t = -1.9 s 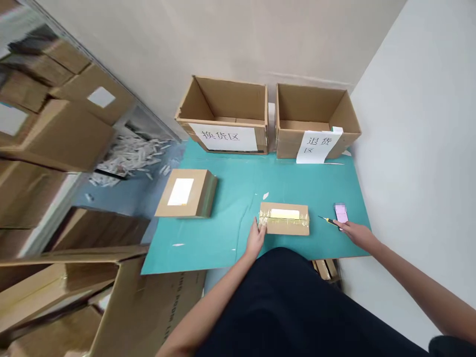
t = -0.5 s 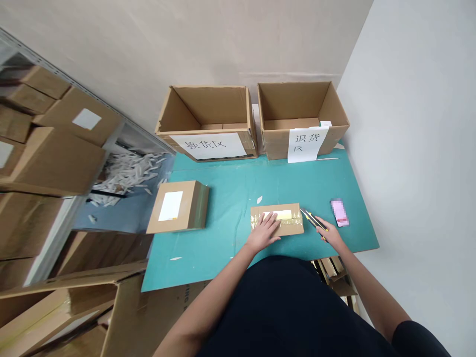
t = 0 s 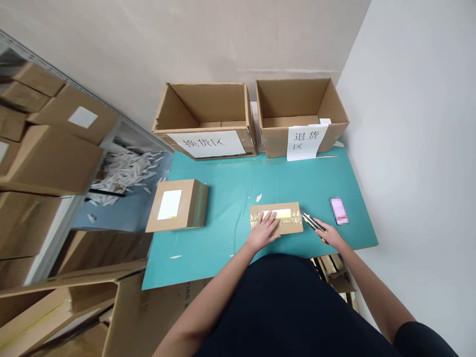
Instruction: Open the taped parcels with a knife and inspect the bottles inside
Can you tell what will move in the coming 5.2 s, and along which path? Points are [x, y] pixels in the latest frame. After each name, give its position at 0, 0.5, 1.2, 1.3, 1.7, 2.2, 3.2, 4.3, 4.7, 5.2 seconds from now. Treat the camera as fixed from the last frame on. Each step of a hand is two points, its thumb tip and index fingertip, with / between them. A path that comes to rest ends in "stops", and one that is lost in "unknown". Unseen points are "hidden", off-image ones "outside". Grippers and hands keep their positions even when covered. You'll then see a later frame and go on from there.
black and yellow utility knife: [315, 225] [316, 228] [315, 235] [314, 235] [320, 235] [313, 225] [315, 237] [314, 228] [316, 229] [313, 234]
right hand: [315, 231]/[313, 218] [317, 234]/[314, 221] [314, 242]/[313, 229] [315, 243]/[314, 231] [320, 244]/[319, 232] [312, 232]/[313, 220] [316, 246]/[314, 233] [313, 234]/[313, 222] [316, 237]/[313, 224] [312, 241]/[312, 228]

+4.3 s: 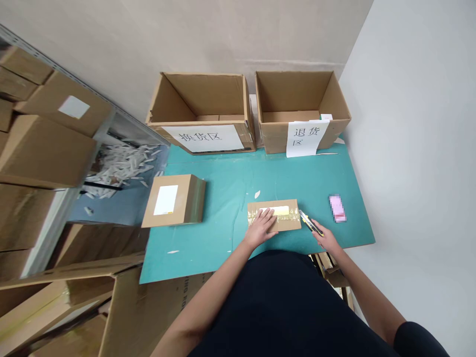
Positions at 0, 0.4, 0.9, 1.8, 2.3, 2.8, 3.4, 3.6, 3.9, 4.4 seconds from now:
black and yellow utility knife: [312, 225] [314, 227] [311, 231] [312, 233] [312, 236] [321, 232] [292, 188] [293, 192] [294, 220] [295, 181]
right hand: [311, 232]/[310, 220] [313, 235]/[311, 222] [310, 238]/[310, 226] [312, 240]/[311, 227] [313, 245]/[311, 232] [323, 239]/[323, 227] [293, 195]/[292, 191] [295, 199]/[294, 196] [295, 220]/[295, 219] [294, 185]/[294, 183]

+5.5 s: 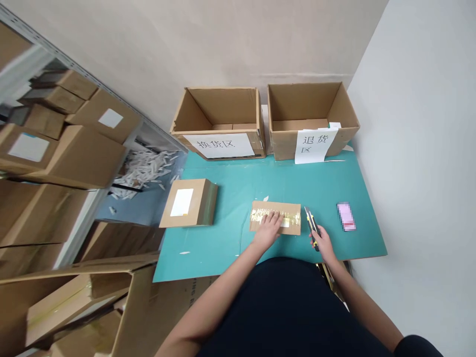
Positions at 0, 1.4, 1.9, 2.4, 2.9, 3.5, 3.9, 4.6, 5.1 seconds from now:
black and yellow utility knife: [313, 226] [312, 231] [314, 233] [316, 230] [315, 236] [311, 242] [312, 247] [314, 227] [315, 236]
right hand: [311, 230]/[311, 227] [314, 237]/[312, 226] [314, 238]/[312, 226] [317, 236]/[313, 224] [315, 243]/[313, 231] [308, 247]/[310, 237] [310, 253]/[311, 241] [312, 232]/[312, 221] [314, 240]/[312, 229]

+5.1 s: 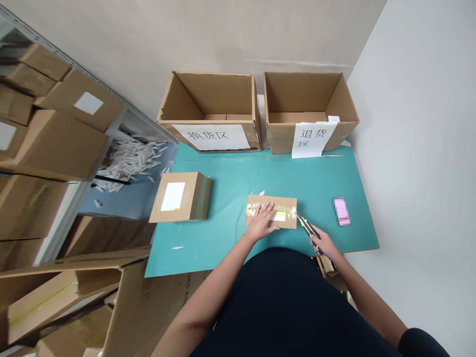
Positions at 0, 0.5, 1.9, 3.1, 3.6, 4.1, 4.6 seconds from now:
black and yellow utility knife: [310, 231] [310, 238] [308, 230] [310, 234] [310, 227] [314, 228] [307, 211]
left hand: [280, 228]/[277, 212] [280, 227]/[277, 211] [280, 228]/[278, 212] [280, 227]/[278, 212] [281, 227]/[279, 211] [280, 226]/[278, 210] [267, 216]/[265, 203]
right hand: [310, 235]/[308, 224] [309, 242]/[307, 231] [308, 235]/[307, 224] [309, 238]/[308, 228] [307, 232]/[309, 222] [312, 234]/[313, 226] [303, 214]/[306, 214]

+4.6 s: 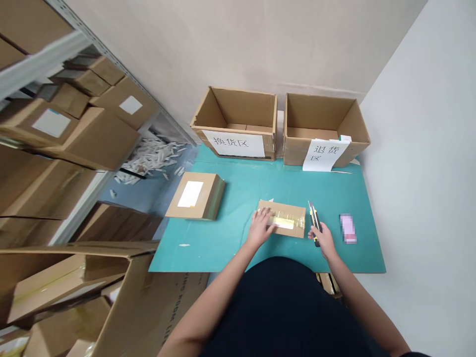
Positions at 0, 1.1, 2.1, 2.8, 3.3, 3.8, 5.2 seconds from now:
black and yellow utility knife: [315, 223] [315, 215] [320, 225] [284, 218] [281, 216] [282, 218] [294, 220]
right hand: [310, 225]/[313, 226] [311, 216]/[311, 215] [316, 227]/[317, 225] [287, 223]/[280, 214] [285, 221]/[277, 215] [286, 223]/[277, 217] [301, 224]/[290, 219]

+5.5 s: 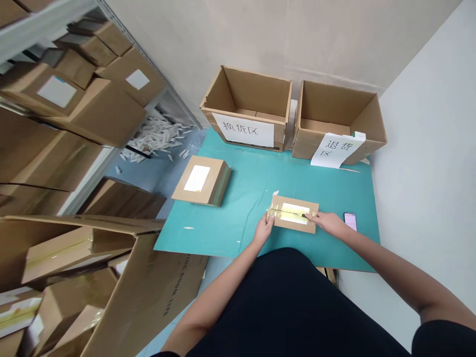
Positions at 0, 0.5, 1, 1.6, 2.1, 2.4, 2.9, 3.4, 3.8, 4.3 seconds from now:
black and yellow utility knife: [312, 217] [330, 222] [334, 225] [341, 228] [324, 228] [324, 232] [324, 229] [323, 237] [328, 238] [323, 228]
left hand: [273, 215]/[273, 211] [273, 216]/[272, 212] [273, 216]/[272, 212] [278, 221]/[269, 204] [288, 228]/[292, 211] [288, 229]/[292, 213] stops
right hand: [317, 222]/[306, 216] [334, 227]/[322, 220] [340, 231]/[329, 223] [344, 233]/[340, 223] [327, 229]/[326, 221] [324, 233]/[324, 224] [323, 237]/[325, 223] [322, 246]/[323, 232] [327, 246]/[328, 232] [322, 234]/[324, 222]

